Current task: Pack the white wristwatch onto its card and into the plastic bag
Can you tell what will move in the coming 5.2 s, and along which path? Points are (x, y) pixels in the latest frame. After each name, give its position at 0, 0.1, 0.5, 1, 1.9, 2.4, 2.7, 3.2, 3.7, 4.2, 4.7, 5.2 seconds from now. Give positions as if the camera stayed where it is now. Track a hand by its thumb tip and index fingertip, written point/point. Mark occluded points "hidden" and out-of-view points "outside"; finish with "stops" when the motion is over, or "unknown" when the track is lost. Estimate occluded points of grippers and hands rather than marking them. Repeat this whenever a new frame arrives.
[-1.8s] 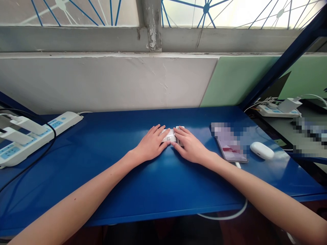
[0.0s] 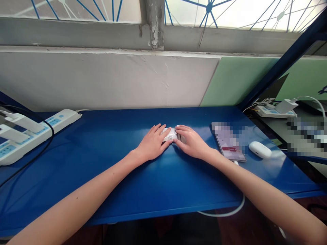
clear plastic bag with white card: (172, 135) (172, 134) (172, 135) (172, 135) (172, 135) (174, 132) (176, 133) (177, 133) (178, 140) (177, 143) stops
left hand: (172, 141)/(171, 129) (172, 141)/(171, 129) (172, 141)/(172, 129) (172, 141)/(172, 129) (171, 140)/(170, 128) (170, 138)/(171, 127) (171, 139)/(173, 127) (164, 134)/(169, 126) (161, 130)/(165, 123) (172, 143)/(176, 133) (176, 150)/(175, 131) (173, 156)/(174, 131)
right hand: (174, 139)/(173, 135) (175, 139)/(173, 135) (176, 140)/(173, 138) (174, 141)/(172, 138) (177, 141)/(174, 134) (188, 133)/(178, 122) (188, 130)/(178, 124) (190, 128)/(184, 127) (188, 124)/(185, 124) (185, 128)/(180, 119) (179, 154)/(175, 129) unknown

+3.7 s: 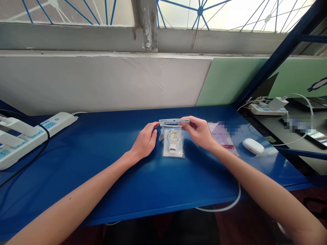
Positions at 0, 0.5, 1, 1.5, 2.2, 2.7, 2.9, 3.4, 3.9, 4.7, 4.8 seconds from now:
left hand: (157, 130)/(161, 124) (168, 143)/(171, 133) (172, 149)/(170, 131) (169, 155)/(169, 131) (170, 152)/(166, 129) stops
right hand: (182, 123)/(179, 123) (180, 128)/(175, 119) (174, 154)/(171, 129) unknown

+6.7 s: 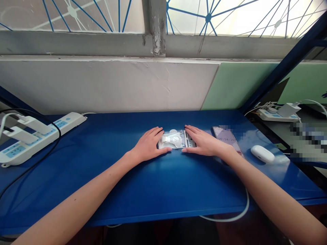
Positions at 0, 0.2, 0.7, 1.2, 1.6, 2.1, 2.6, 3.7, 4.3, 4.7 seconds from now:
left hand: (172, 150)/(165, 132) (171, 151)/(165, 131) (171, 151)/(165, 132) (172, 150)/(166, 132) (171, 150)/(166, 132) (171, 149)/(166, 132) (171, 150)/(171, 133) (175, 153)/(171, 137) (170, 143)/(169, 131) (170, 143)/(168, 131)
right hand: (183, 152)/(184, 130) (183, 153)/(183, 129) (184, 153)/(184, 129) (184, 152)/(184, 130) (182, 152)/(182, 129) (186, 150)/(183, 133) (181, 151)/(177, 132) (184, 133)/(183, 131) (185, 135)/(191, 142) (181, 141)/(180, 136)

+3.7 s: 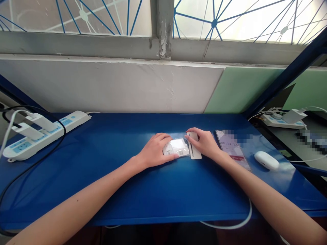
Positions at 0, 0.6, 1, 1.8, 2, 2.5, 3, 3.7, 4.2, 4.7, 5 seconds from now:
left hand: (178, 155)/(174, 139) (172, 145)/(171, 133) (172, 146)/(171, 133) (172, 146)/(171, 134) (172, 146)/(170, 134) (173, 148)/(170, 136) stops
right hand: (186, 136)/(186, 134) (188, 138)/(193, 145) (184, 144)/(182, 138) (185, 145)/(182, 143) (185, 144)/(182, 140) (188, 140)/(186, 143) (184, 144)/(182, 139) (183, 146)/(180, 140) (183, 146)/(180, 141) (186, 146)/(182, 141) (189, 145)/(185, 142)

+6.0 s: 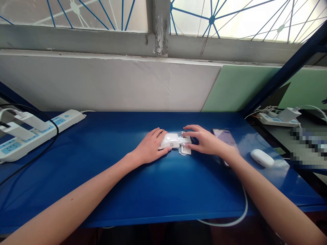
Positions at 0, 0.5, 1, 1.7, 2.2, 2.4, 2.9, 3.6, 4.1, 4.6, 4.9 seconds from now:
white wristwatch: (184, 140) (184, 141) (190, 139) (189, 139) (187, 134) (191, 129) (205, 125) (201, 122) (184, 120) (188, 120) (190, 119)
left hand: (171, 148)/(168, 134) (171, 148)/(169, 134) (171, 148)/(169, 134) (171, 148)/(168, 132) (171, 149)/(169, 134) (171, 149)/(169, 134) (171, 150)/(168, 133) (171, 151)/(169, 135) (171, 151)/(170, 132) (173, 150)/(177, 139) (182, 150)/(186, 152)
right hand: (186, 146)/(181, 137) (184, 146)/(178, 139) (190, 144)/(186, 138) (186, 143)/(182, 139) (190, 136)/(188, 134) (193, 131)/(189, 129) (194, 129)/(196, 130) (204, 115)/(185, 117) (187, 112)/(171, 117) (195, 113)/(175, 111) (197, 112)/(178, 106)

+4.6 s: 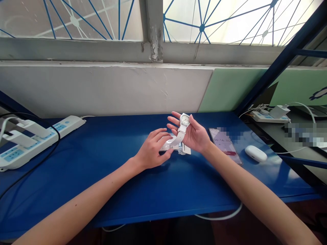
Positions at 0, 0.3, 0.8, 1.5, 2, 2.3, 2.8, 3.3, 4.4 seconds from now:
white wristwatch: (184, 121) (186, 120) (177, 127) (177, 126) (177, 126) (178, 124) (177, 126) (178, 124) (176, 126)
left hand: (171, 150)/(175, 139) (180, 149)/(183, 151) (180, 143)/(189, 150) (179, 143)/(190, 152) (181, 144)/(191, 153) (179, 143)/(192, 153) (177, 140)/(190, 152) (179, 142)/(190, 153) (179, 143)/(189, 154)
right hand: (190, 114)/(172, 113) (192, 113)/(174, 109) (180, 121)/(169, 119) (180, 121)/(168, 119) (180, 122)/(166, 124) (183, 120)/(169, 120) (180, 122)/(167, 120) (183, 120)/(168, 121) (180, 122)/(166, 124)

